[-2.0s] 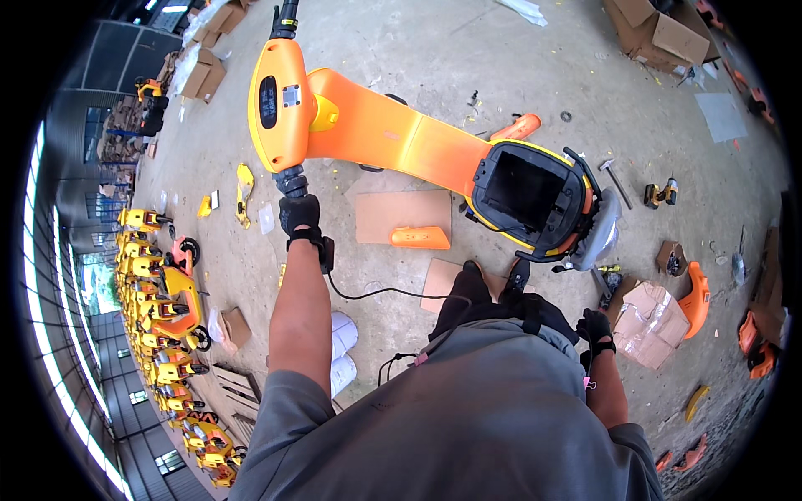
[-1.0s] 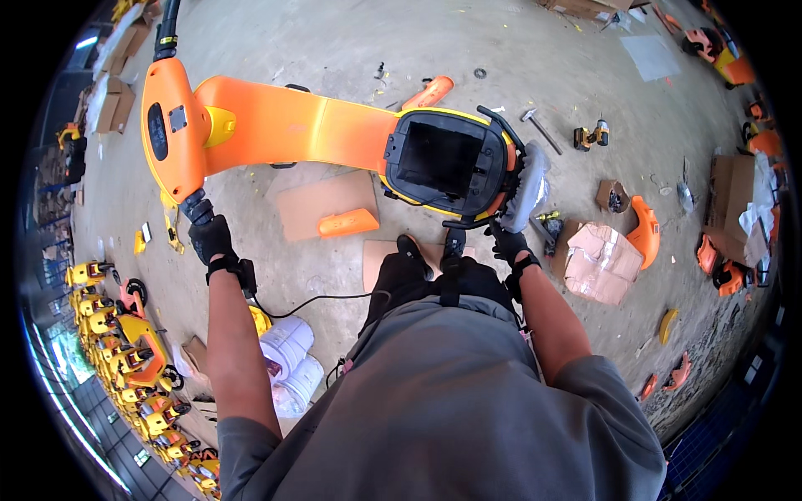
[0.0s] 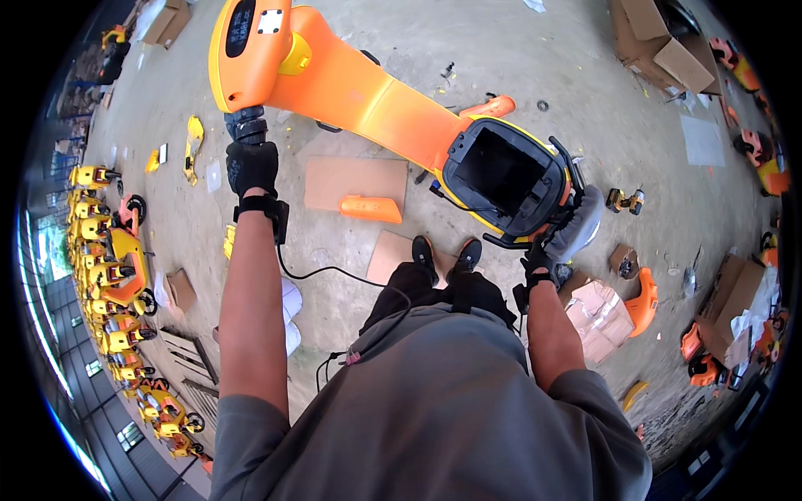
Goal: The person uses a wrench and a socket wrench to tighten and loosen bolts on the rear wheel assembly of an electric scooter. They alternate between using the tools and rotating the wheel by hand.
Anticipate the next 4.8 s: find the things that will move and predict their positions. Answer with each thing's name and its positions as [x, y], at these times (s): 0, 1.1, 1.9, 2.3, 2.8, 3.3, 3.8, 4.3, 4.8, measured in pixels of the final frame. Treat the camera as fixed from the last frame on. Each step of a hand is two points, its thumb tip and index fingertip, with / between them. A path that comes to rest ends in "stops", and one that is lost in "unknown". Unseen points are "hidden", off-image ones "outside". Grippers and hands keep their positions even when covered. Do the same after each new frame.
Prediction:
orange and yellow electric scooter: [407, 125] [417, 134] [434, 132] [428, 135] [418, 138] [426, 135] [435, 130] [427, 133] [409, 126]
left hand: [260, 149]/[244, 151] [236, 152]/[228, 155] [217, 144]/[210, 145] [215, 147]/[209, 149] [220, 142]/[215, 139] [213, 147]/[193, 145] [223, 139]/[214, 142] [211, 143]/[203, 146] unknown
right hand: [537, 234]/[538, 237] [522, 228]/[527, 232] [522, 224]/[526, 231] [519, 225]/[520, 232] [520, 223]/[522, 230] [514, 223]/[519, 229] [517, 220]/[523, 228] [511, 219]/[514, 229] [512, 220]/[514, 231]

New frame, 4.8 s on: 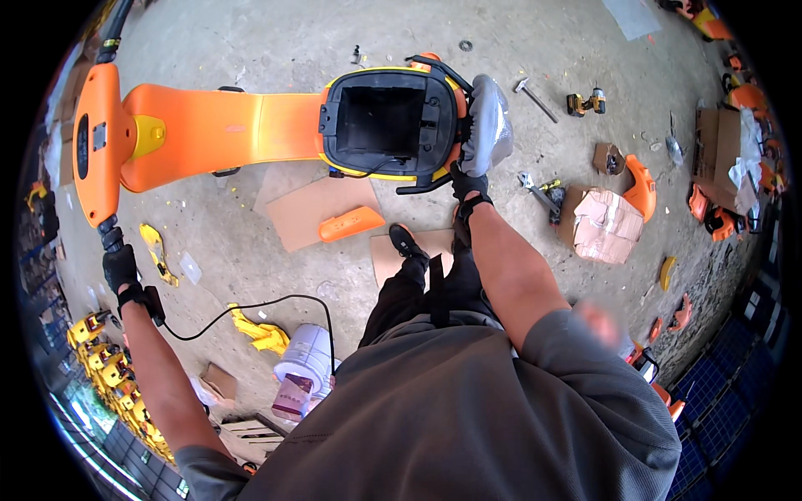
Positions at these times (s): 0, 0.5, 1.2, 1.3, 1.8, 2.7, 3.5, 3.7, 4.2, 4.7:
right hand: [450, 162]/[460, 172] [453, 161]/[462, 171] [449, 164]/[461, 168] [451, 163]/[462, 169] [449, 164]/[459, 174] [448, 168]/[460, 164] [447, 165]/[456, 173] [449, 165]/[459, 172] [459, 168]/[473, 162] [456, 169]/[469, 162]

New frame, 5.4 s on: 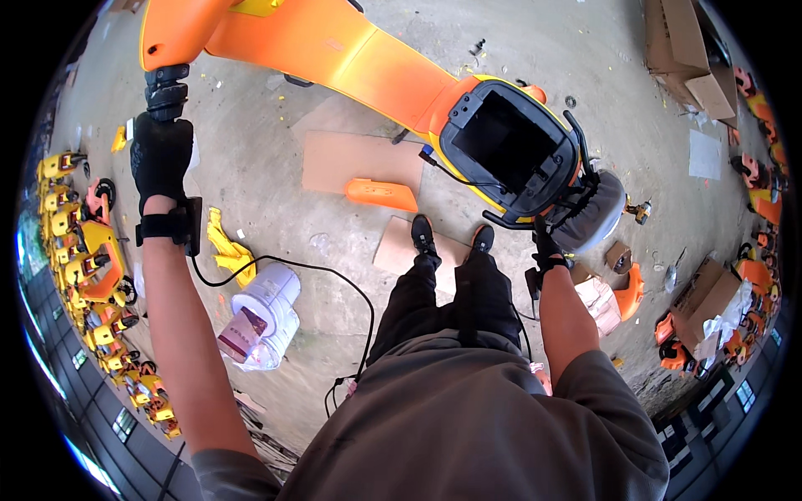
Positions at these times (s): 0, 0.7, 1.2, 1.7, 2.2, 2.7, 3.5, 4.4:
orange and yellow electric scooter: [401, 81] [399, 86] [400, 88] [399, 89] [397, 80] [379, 79] [508, 146] [508, 146]
left hand: [173, 123]/[164, 124] [183, 123]/[171, 120] [190, 123]/[178, 121] [187, 123]/[178, 116] [216, 125]/[211, 114] [247, 146]/[239, 151] [416, 387]/[416, 386] [548, 258]/[549, 259]
right hand: [536, 218]/[541, 226] [541, 214]/[541, 221] [539, 216]/[539, 224] [539, 217]/[539, 225] [525, 221]/[537, 217] [504, 247]/[508, 241] [635, 275]/[632, 277] [571, 251]/[571, 249]

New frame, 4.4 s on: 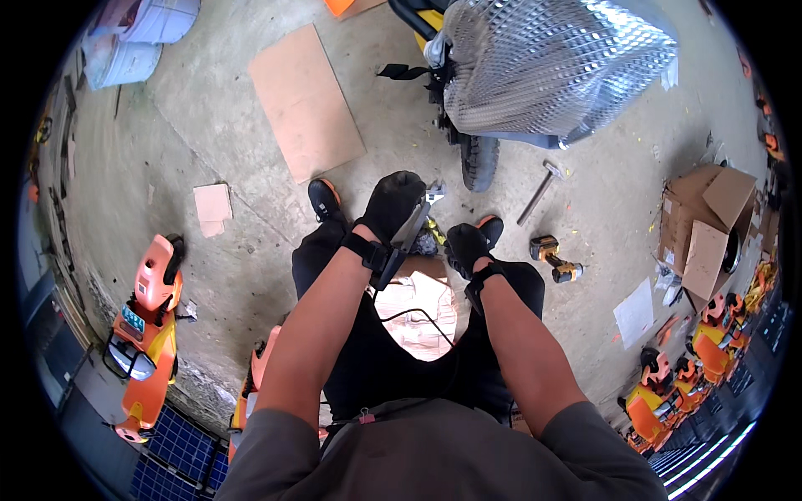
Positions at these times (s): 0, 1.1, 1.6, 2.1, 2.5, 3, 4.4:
adjustable wrench with slim spanner: [434, 195] [436, 196] [440, 188] [449, 178] [450, 169] stops
left hand: [420, 184]/[420, 190] [418, 176]/[419, 173] [417, 191]/[417, 189] [447, 203]/[446, 199] [452, 194]/[453, 193] [453, 192]/[452, 192] [452, 202]/[455, 203]
right hand: [450, 236]/[453, 236] [431, 183]/[446, 174] [433, 172]/[442, 167] [450, 163]/[450, 165] [452, 157]/[459, 155] [453, 157]/[459, 157] [446, 159]/[450, 165]

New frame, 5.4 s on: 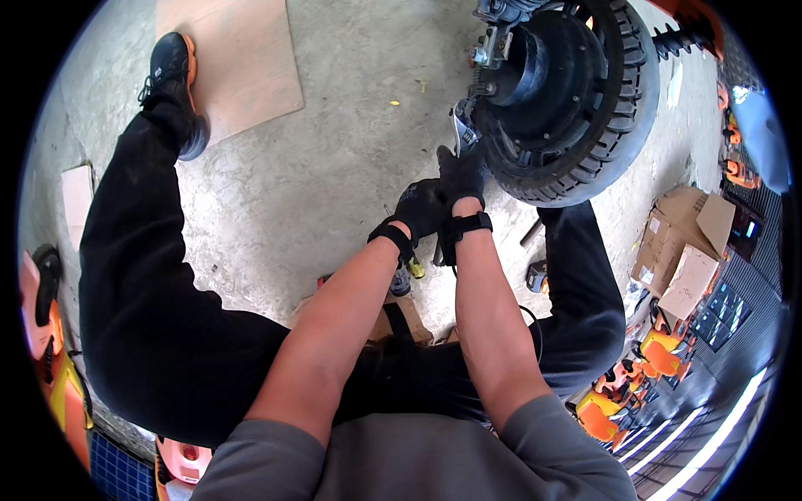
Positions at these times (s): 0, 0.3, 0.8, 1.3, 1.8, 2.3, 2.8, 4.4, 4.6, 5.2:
adjustable wrench with slim spanner: [461, 157] [441, 160] [413, 144] [412, 147] [428, 159] [429, 157] [431, 181] [427, 165] [426, 165] [433, 164]
left hand: [456, 205]/[451, 197] [442, 215]/[434, 204] [386, 179]/[371, 174] [390, 178]/[376, 174] [405, 198]/[410, 199] [415, 205]/[403, 201] [410, 233]/[413, 229] [402, 218]/[395, 209] [401, 217]/[395, 206] [413, 220]/[399, 210]
right hand: [446, 147]/[478, 138] [436, 144]/[426, 147] [424, 122]/[416, 122] [427, 121]/[420, 123] [443, 121]/[421, 125] [425, 123]/[424, 139] [447, 127]/[425, 136] [429, 135]/[418, 132] [431, 130]/[418, 131] [431, 131]/[429, 139]

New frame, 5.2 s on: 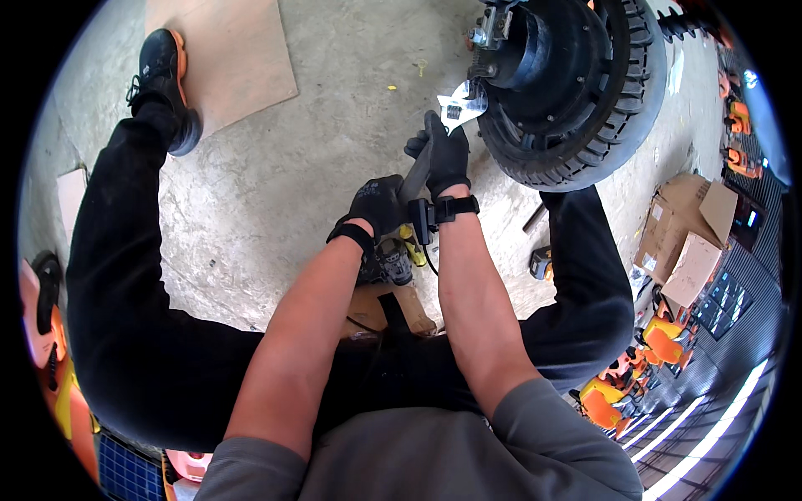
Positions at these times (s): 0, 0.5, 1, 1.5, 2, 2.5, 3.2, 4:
adjustable wrench with slim spanner: [432, 148] [442, 151] [450, 155] [457, 155] [448, 164] [446, 156] [430, 151] [425, 148]
left hand: [413, 206]/[399, 196] [425, 222]/[428, 210] [432, 217]/[432, 212] [453, 213]/[439, 201] [441, 228]/[433, 211] [440, 227]/[427, 214] [415, 209]/[403, 195] [403, 201]/[398, 186]
right hand: [430, 114]/[428, 122] [434, 122]/[435, 127] [443, 126]/[433, 128] [445, 134]/[450, 139] [444, 142]/[441, 139] [442, 142]/[431, 133] [435, 129]/[423, 120] [431, 129]/[419, 121]

